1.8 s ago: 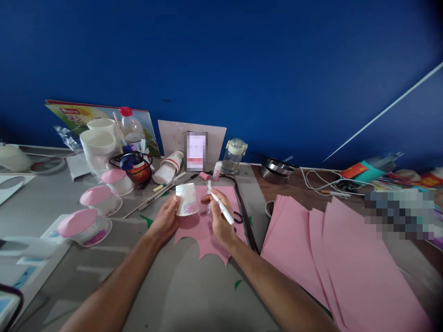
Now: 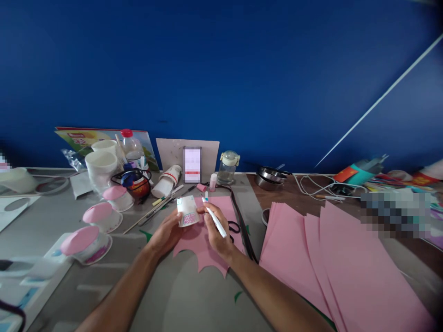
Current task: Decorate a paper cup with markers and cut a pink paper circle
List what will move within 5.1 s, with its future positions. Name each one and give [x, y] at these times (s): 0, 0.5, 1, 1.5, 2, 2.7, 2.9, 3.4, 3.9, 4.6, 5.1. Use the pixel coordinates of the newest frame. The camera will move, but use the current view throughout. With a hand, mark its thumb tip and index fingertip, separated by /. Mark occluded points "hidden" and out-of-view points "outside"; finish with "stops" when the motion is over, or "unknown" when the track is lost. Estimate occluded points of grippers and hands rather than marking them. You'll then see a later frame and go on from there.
left hand: [183, 211]/[191, 204] [181, 210]/[190, 204] [189, 224]/[192, 206] [189, 220]/[192, 206] [191, 221]/[193, 206] stops
right hand: [207, 215]/[202, 205] [209, 212]/[205, 201] [207, 215]/[203, 204] [209, 217]/[204, 204] [206, 215]/[205, 218] [205, 217]/[204, 220] [205, 217]/[203, 220] [205, 216]/[203, 220] [205, 216]/[204, 221] [207, 213]/[206, 217] [207, 212]/[207, 217]

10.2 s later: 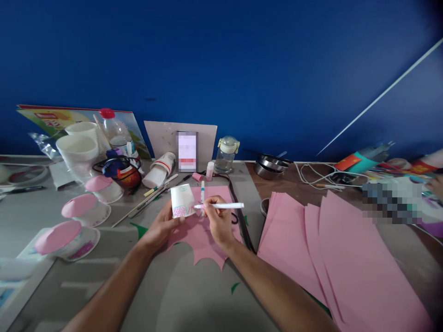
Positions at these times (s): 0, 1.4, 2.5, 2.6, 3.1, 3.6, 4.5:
white marker with pink tip: [219, 206] [219, 207] [218, 207] [218, 207] [220, 205] [221, 206] [215, 214]
left hand: [186, 216]/[188, 197] [186, 216]/[189, 199] [186, 216]/[188, 199] [186, 216]/[188, 199] [186, 216]/[188, 198] [184, 214]/[189, 198] [178, 210]/[186, 200]
right hand: [205, 202]/[205, 207] [204, 203]/[204, 207] [203, 203]/[203, 208] [203, 204]/[203, 208] [206, 200]/[207, 206] [209, 197]/[204, 194] [202, 205]/[198, 199]

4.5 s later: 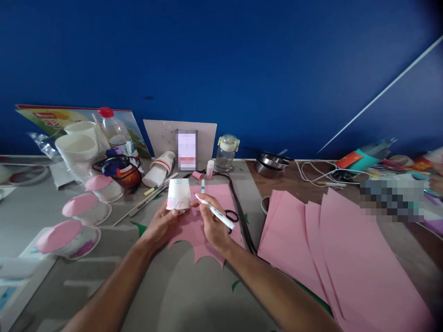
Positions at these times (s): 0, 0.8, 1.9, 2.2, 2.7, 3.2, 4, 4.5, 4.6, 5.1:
right hand: [202, 203]/[198, 197] [200, 206]/[197, 203] [197, 208]/[195, 209] [197, 207]/[196, 209] [201, 202]/[200, 205] stops

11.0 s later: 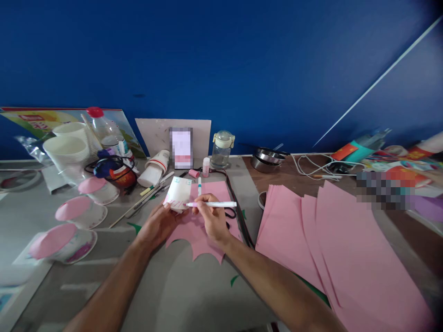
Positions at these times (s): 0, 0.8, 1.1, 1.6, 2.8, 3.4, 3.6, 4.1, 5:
white marker with pink tip: [212, 205] [213, 204] [213, 204] [211, 204] [214, 204] [214, 203] [214, 203] [214, 203] [210, 214]
right hand: [197, 200]/[196, 204] [199, 200]/[198, 202] [199, 199]/[198, 202] [196, 201]/[196, 204] [199, 198]/[199, 201] [201, 197]/[200, 201] [200, 197]/[200, 200] [200, 197]/[200, 200] [197, 201]/[192, 193]

